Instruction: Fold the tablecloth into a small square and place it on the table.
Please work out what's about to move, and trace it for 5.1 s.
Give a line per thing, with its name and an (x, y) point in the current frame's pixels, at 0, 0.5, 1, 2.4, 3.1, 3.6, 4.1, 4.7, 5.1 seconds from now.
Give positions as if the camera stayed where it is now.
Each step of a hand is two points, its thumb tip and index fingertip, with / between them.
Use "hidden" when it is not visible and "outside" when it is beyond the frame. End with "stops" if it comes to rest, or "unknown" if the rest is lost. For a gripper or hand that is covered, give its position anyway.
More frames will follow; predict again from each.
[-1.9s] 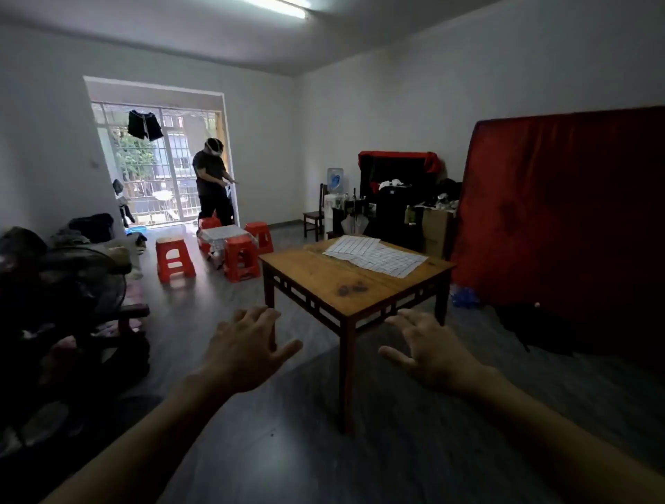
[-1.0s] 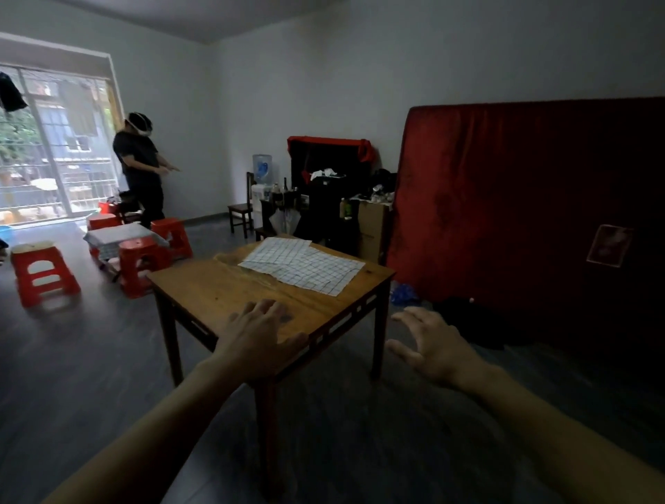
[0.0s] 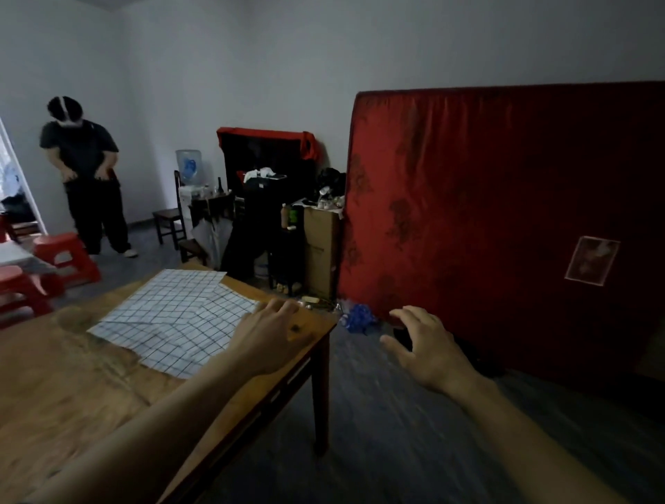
left hand: (318, 329)/(299, 302) (346, 263)/(332, 254) (349, 238)/(338, 238) (288, 211)/(276, 212) (236, 222)/(224, 227) (207, 243)/(195, 248) (197, 257)/(188, 266) (203, 260)/(199, 267) (211, 263)/(204, 271)
right hand: (381, 334)/(392, 306) (386, 266)/(394, 254) (378, 237)/(383, 230) (303, 204)/(301, 201) (240, 211)/(231, 211) (205, 230)/(195, 230) (188, 251)/(175, 252) (191, 261)/(182, 267) (195, 264)/(185, 270)

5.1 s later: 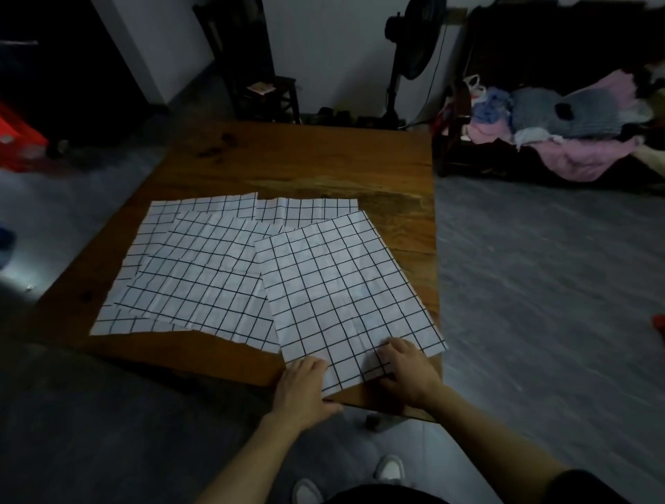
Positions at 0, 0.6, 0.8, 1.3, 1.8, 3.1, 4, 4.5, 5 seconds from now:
white checkered cloth: (343, 294) (342, 296) (332, 294) (308, 287) (304, 288) (320, 289) (315, 289) stops
left hand: (344, 403)/(331, 361) (309, 383)/(310, 381) (289, 361)/(288, 361) (235, 326)/(233, 325) (219, 277)/(216, 274) (281, 294)/(286, 281) (275, 311)/(279, 291) (274, 312)/(277, 292) (267, 312)/(268, 290)
right hand: (378, 378)/(378, 346) (371, 391)/(369, 350) (373, 371)/(371, 342) (377, 329)/(375, 333) (365, 272)/(362, 277) (359, 293)/(365, 281) (367, 317)/(378, 291) (372, 315)/(378, 289) (375, 305)/(379, 286)

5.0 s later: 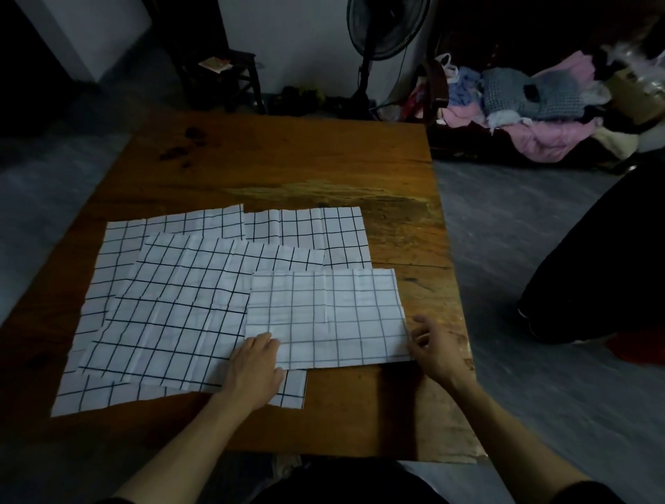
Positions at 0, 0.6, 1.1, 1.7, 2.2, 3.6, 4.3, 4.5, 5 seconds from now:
white checkered cloth: (325, 317) (327, 316) (326, 317) (327, 317) (328, 318) (348, 264) (316, 237) (314, 248) (317, 282)
left hand: (285, 362)/(281, 333) (309, 356)/(312, 322) (282, 350)/(270, 316) (296, 352)/(300, 315) (262, 369)/(284, 330) (299, 260)/(295, 261) (256, 225)/(253, 221) (253, 237)/(254, 224) (260, 227)/(262, 207)
right hand: (408, 341)/(410, 318) (335, 359)/(334, 329) (366, 351)/(368, 312) (346, 342)/(340, 308) (337, 363)/(335, 327) (379, 245)/(379, 250) (385, 223)/(382, 218) (377, 232)/(371, 227) (370, 226)/(361, 214)

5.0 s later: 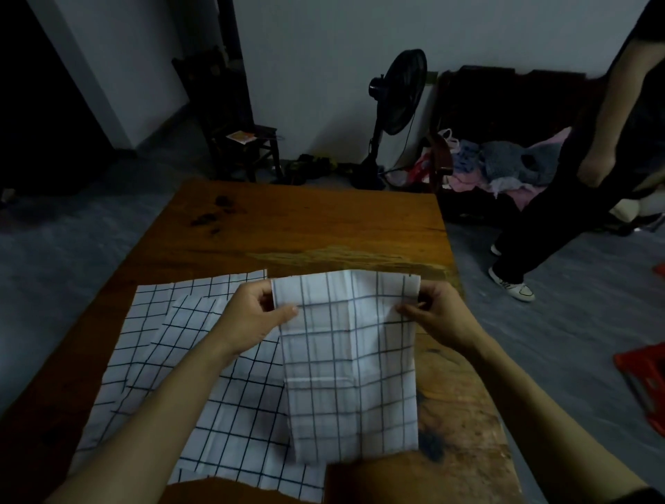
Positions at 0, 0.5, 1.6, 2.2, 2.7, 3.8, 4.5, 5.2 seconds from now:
white checkered cloth: (350, 364) (344, 369) (337, 395) (337, 401) (343, 393) (344, 362) (341, 398) (336, 396)
left hand: (296, 308)/(299, 289) (299, 313)/(295, 315) (280, 386)/(274, 362) (298, 369)/(300, 362) (301, 366)/(299, 352) (294, 348)/(292, 343) (298, 369)/(290, 351) (331, 414)/(322, 371)
right hand: (400, 306)/(391, 294) (391, 317)/(389, 315) (403, 362)/(397, 362) (381, 378)/(382, 364) (390, 363)/(388, 349) (406, 342)/(405, 337) (383, 369)/(384, 345) (332, 398)/(334, 357)

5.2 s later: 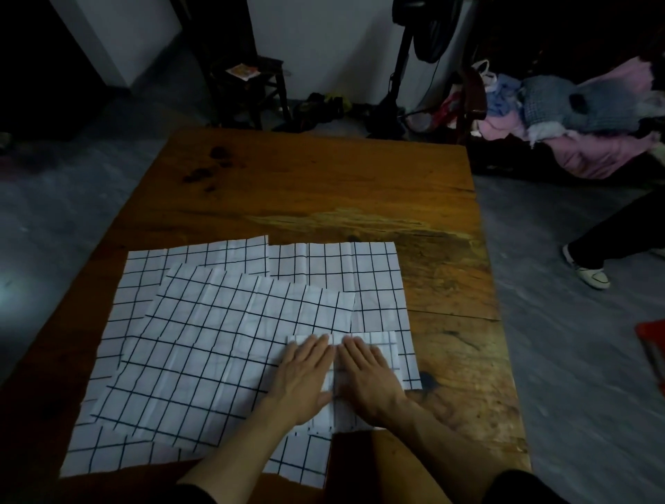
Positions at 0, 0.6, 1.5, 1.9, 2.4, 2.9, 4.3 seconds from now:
white checkered cloth: (341, 380) (347, 381) (348, 375) (324, 383) (350, 395) (354, 408) (362, 400)
left hand: (336, 399)/(327, 352) (311, 381)/(308, 351) (339, 337)/(342, 328) (310, 355)/(312, 347) (310, 372)/(305, 372) (312, 447)/(311, 416) (330, 405)/(329, 373)
right hand: (337, 384)/(340, 339) (379, 357)/(374, 328) (364, 331)/(361, 330) (377, 363)/(384, 366) (375, 362)/(373, 361) (376, 441)/(374, 404) (379, 401)/(375, 359)

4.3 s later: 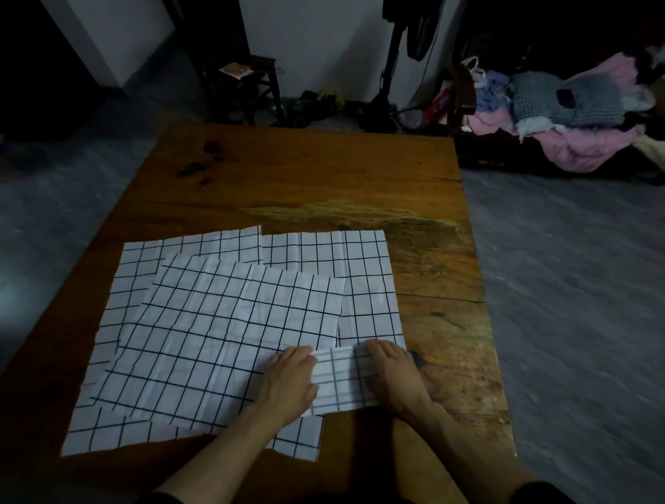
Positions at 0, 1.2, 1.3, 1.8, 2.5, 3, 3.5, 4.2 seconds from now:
white checkered cloth: (351, 377) (335, 361) (336, 362) (431, 390) outside outside outside outside
left hand: (321, 382)/(320, 353) (299, 359)/(294, 359) (295, 356)/(290, 358) (381, 358)/(372, 363) outside outside outside outside
right hand: (367, 378)/(364, 339) (368, 345)/(363, 345) (370, 345)/(366, 345) (498, 397)/(498, 406) outside outside outside outside

